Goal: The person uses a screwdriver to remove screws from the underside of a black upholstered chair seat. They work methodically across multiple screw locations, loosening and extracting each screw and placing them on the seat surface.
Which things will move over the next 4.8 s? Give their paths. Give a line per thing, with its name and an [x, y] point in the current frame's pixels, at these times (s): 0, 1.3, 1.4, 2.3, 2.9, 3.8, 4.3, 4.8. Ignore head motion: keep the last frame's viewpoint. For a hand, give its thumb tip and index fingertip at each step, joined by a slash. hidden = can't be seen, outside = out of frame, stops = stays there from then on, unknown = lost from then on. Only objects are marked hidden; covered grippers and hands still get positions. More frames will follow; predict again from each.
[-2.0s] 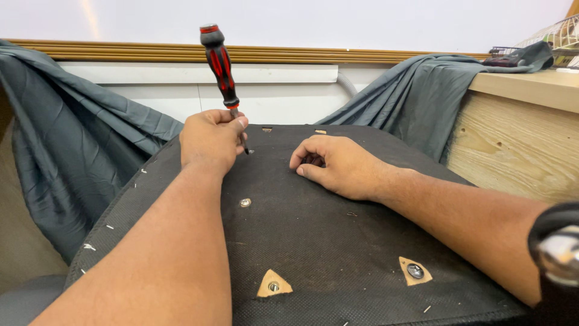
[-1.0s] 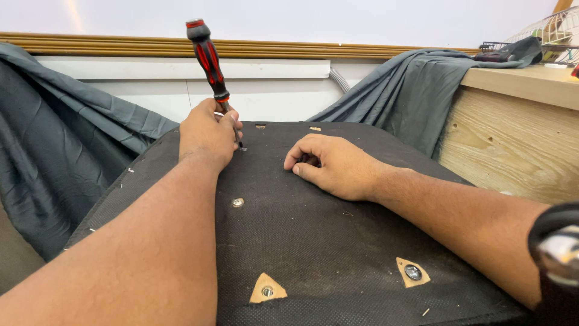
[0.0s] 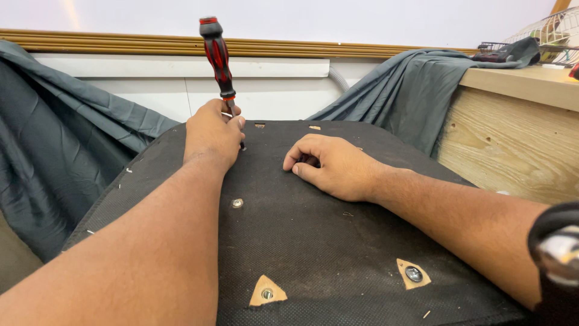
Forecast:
red and black screwdriver: [225, 83] [243, 85] [245, 85] [234, 84] [258, 88] [235, 82] [237, 89] [265, 102]
left hand: [238, 120]/[237, 116] [246, 124]/[249, 130] [249, 127]/[247, 130] [243, 122]/[243, 124] [251, 123]/[252, 122] [244, 119]/[245, 130] [244, 118]/[241, 126] [255, 115]/[252, 139]

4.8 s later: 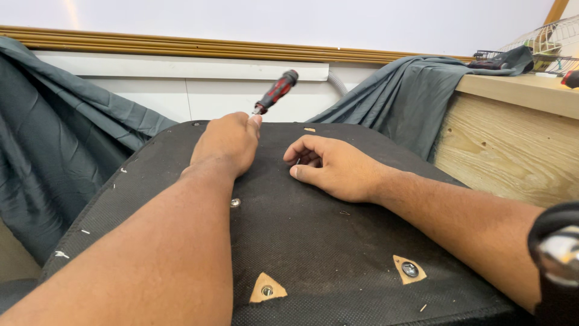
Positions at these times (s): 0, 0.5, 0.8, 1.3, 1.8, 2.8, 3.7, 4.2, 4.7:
red and black screwdriver: [265, 103] [353, 128] [341, 129] [348, 127] [271, 83] [229, 87] [236, 84] [241, 86] [250, 86]
left hand: [254, 115]/[251, 139] [279, 145]/[265, 139] [243, 154]/[235, 153] [321, 139]/[317, 142] [272, 120]/[270, 118] [233, 131]/[231, 121] [246, 130]/[237, 125] [247, 131]/[238, 128] [247, 121]/[250, 125]
right hand: [296, 173]/[291, 162] [352, 107]/[345, 123] [338, 110]/[329, 132] [350, 106]/[338, 125] [290, 172]/[285, 141] [297, 169]/[290, 163] stops

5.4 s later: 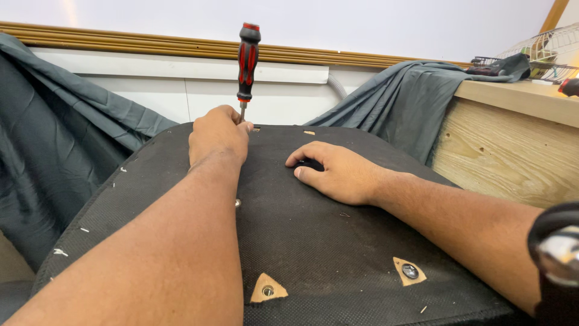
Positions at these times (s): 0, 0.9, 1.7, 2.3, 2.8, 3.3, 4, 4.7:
red and black screwdriver: [245, 88] [226, 86] [246, 86] [251, 87] [241, 91] [247, 85] [251, 85] [242, 83]
left hand: [246, 127]/[240, 132] [233, 121]/[235, 122] [246, 122]/[242, 125] [247, 124]/[244, 120] [245, 109]/[238, 104] [249, 114]/[247, 116] [255, 117]/[243, 122] [245, 123]/[241, 123]
right hand: [299, 173]/[292, 165] [299, 172]/[293, 165] [295, 172]/[289, 164] [248, 99]/[257, 92] [234, 85]/[245, 91] [241, 72]/[248, 83] [237, 73]/[242, 85] [261, 158]/[255, 142]

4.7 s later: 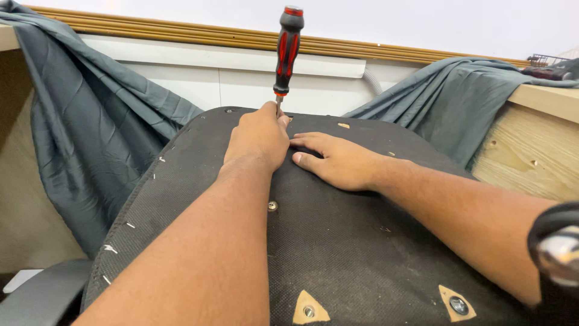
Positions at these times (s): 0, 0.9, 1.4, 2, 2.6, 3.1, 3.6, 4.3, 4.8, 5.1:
red and black screwdriver: [282, 80] [282, 85] [288, 92] [301, 106] [266, 87] [310, 95] [386, 138] [361, 167] [346, 184] [351, 183]
left hand: [283, 121]/[278, 121] [285, 117]/[272, 126] [282, 116]/[273, 126] [283, 118]/[277, 126] [265, 107]/[261, 119] [296, 114]/[288, 124] [276, 154]/[277, 149] [277, 150]/[268, 140] [276, 146]/[272, 136] [273, 143]/[268, 128]
right hand: [297, 158]/[290, 141] [316, 180]/[303, 163] [316, 181]/[304, 164] [316, 182]/[305, 165] [317, 181]/[305, 164] [318, 163]/[314, 147] [364, 123]/[350, 138] [335, 161]/[344, 175] [329, 167]/[333, 172] [341, 146]/[336, 157]

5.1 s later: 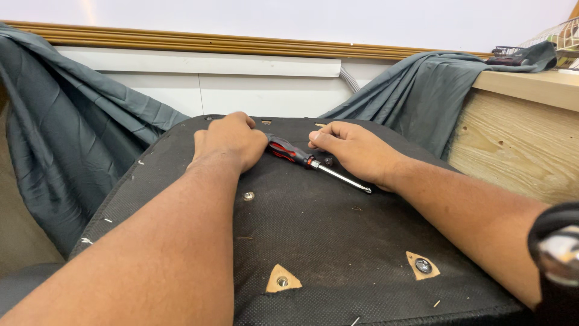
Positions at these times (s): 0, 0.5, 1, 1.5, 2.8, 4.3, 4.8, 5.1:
red and black screwdriver: [312, 163] [312, 163] [312, 163] [312, 163] [312, 163] [312, 163] [312, 163] [324, 150]
left hand: [249, 136]/[244, 123] [253, 138]/[246, 125] [251, 143]/[247, 143] [253, 140]/[253, 141] [255, 140]/[246, 130] [245, 137]/[241, 121] [240, 132]/[238, 119] [241, 137]/[240, 124]
right hand: [313, 134]/[311, 147] [316, 153]/[315, 154] [333, 164]/[319, 157] [317, 160]/[314, 155] [318, 158]/[313, 145] stops

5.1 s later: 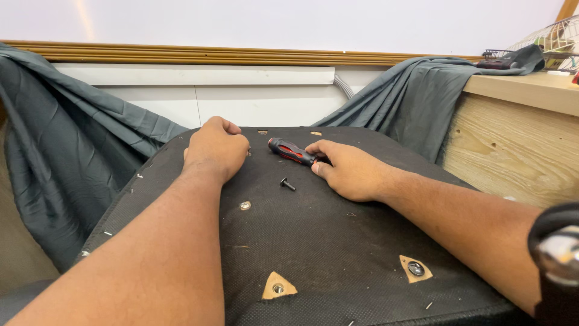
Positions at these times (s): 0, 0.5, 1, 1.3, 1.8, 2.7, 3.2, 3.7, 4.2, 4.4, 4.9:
red and black screwdriver: [313, 161] [316, 152] [292, 131] [233, 118] [191, 100] [226, 87] [241, 84] [228, 87] [329, 128] [332, 136] [308, 147]
black screw: [288, 184] [288, 184] [288, 184] [288, 184] [288, 184] [288, 184] [288, 184] [288, 184] [288, 184] [296, 186] [314, 207]
left hand: [236, 149]/[236, 135] [270, 144]/[267, 141] [302, 134]/[302, 154] [238, 113]/[255, 125] [215, 115]/[205, 99] [244, 126]/[245, 132] [249, 122]/[246, 129] [245, 122]/[243, 139] [312, 141]/[312, 143] [304, 139]/[296, 149] [247, 150]/[246, 149]
right hand: [314, 168]/[310, 153] [319, 158]/[324, 158] [307, 146]/[293, 153] [299, 159]/[295, 172] [289, 181]/[287, 179] [289, 181]/[287, 180] [292, 178]/[286, 179] [291, 181]/[287, 181] [323, 118]/[309, 134] [326, 123]/[312, 135] [295, 149]/[298, 154]

